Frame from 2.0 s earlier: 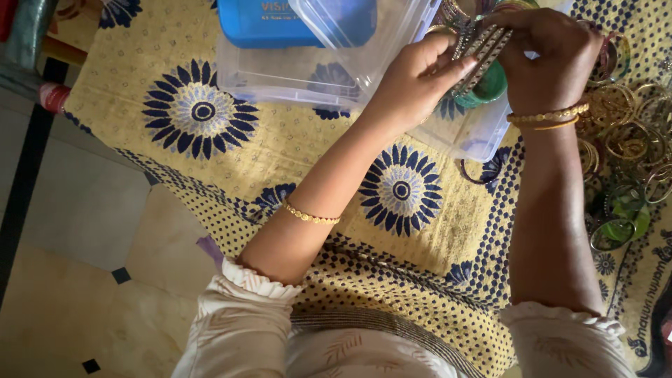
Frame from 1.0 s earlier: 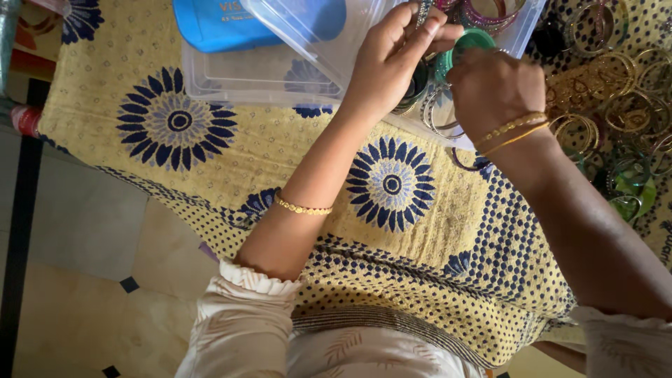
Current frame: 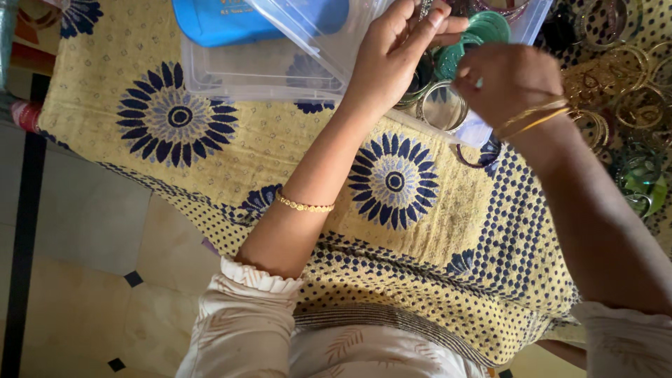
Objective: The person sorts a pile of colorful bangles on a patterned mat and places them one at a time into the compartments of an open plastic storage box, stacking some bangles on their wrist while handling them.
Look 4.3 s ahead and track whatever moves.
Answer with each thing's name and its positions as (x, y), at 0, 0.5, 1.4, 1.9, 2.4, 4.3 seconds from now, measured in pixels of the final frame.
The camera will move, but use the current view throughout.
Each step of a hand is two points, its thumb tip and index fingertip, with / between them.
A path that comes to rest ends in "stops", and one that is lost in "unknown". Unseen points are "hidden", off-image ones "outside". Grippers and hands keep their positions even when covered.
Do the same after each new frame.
silver studded bangle set: (425, 9) (424, 10) (433, 14) (437, 19) (434, 45) hidden
left hand: (436, 15)/(450, 3) (438, 17)/outside (440, 26)/(450, 10) (449, 39)/(452, 29) (446, 45)/(440, 45) (397, 7)/outside
right hand: (461, 69)/(470, 71) (477, 44)/(482, 31) (483, 35)/(480, 19) (454, 72)/outside (424, 85)/(439, 9) (486, 49)/outside

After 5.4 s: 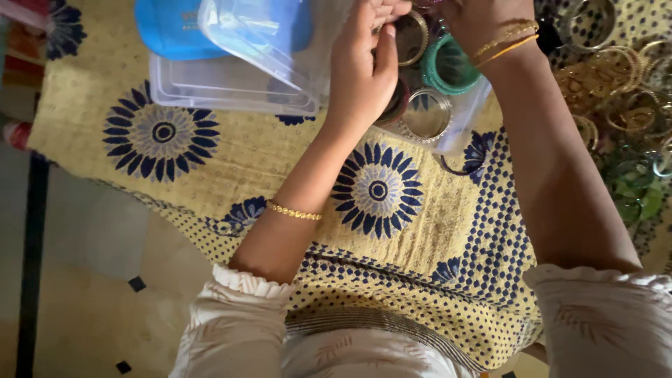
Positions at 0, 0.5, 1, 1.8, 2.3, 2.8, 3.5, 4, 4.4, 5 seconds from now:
clear plastic storage box: (415, 63) (415, 63) (415, 63) (415, 63) (415, 63) (415, 63) (415, 63) (415, 63) (404, 50) (378, 46)
bunch of ornate gold bangles: (590, 79) (590, 79) (590, 79) (590, 79) (590, 79) (590, 79) (590, 79) (590, 79) (549, 58) (527, 55)
thin pale gold bangle set: (588, 23) (588, 23) (514, 26) (407, 30) (413, 34) stops
left hand: (388, 24)/outside (387, 24)/(395, 1) (379, 24)/outside (381, 23)/outside (375, 24)/outside (362, 24)/outside (366, 26)/outside (451, 55)/(449, 13) (456, 85)/(481, 63) (429, 73)/(451, 58)

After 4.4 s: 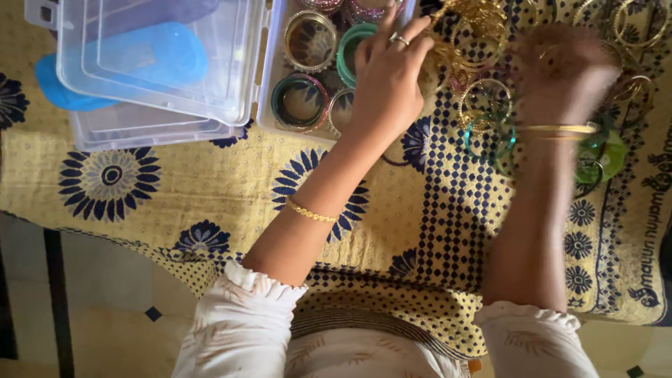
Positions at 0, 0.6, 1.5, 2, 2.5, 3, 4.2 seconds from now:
clear plastic storage box: (328, 53) (301, 54) (257, 61) stops
round green tin: (603, 155) (603, 155) (603, 155) (579, 132) (489, 65) (489, 65) (470, 73)
bunch of ornate gold bangles: (469, 31) (470, 29) (470, 29) outside outside outside (378, 13)
pair of beaded gold bangles: (625, 21) (625, 21) (625, 21) (625, 21) outside outside outside
thin metallic bangle pair: outside outside outside outside outside outside (420, 10)
left hand: (409, 72)/(426, 46) (380, 66)/(395, 47) (347, 63)/(361, 34) (428, 13)/(434, 9) (410, 19)/(430, 0) (411, 16)/outside (394, 41)/(409, 13)
right hand: (543, 45)/(544, 38) (529, 66)/(560, 31) (483, 80)/(484, 49) (544, 153)/(591, 104) outside (443, 17)/outside (471, 63)/(483, 28)

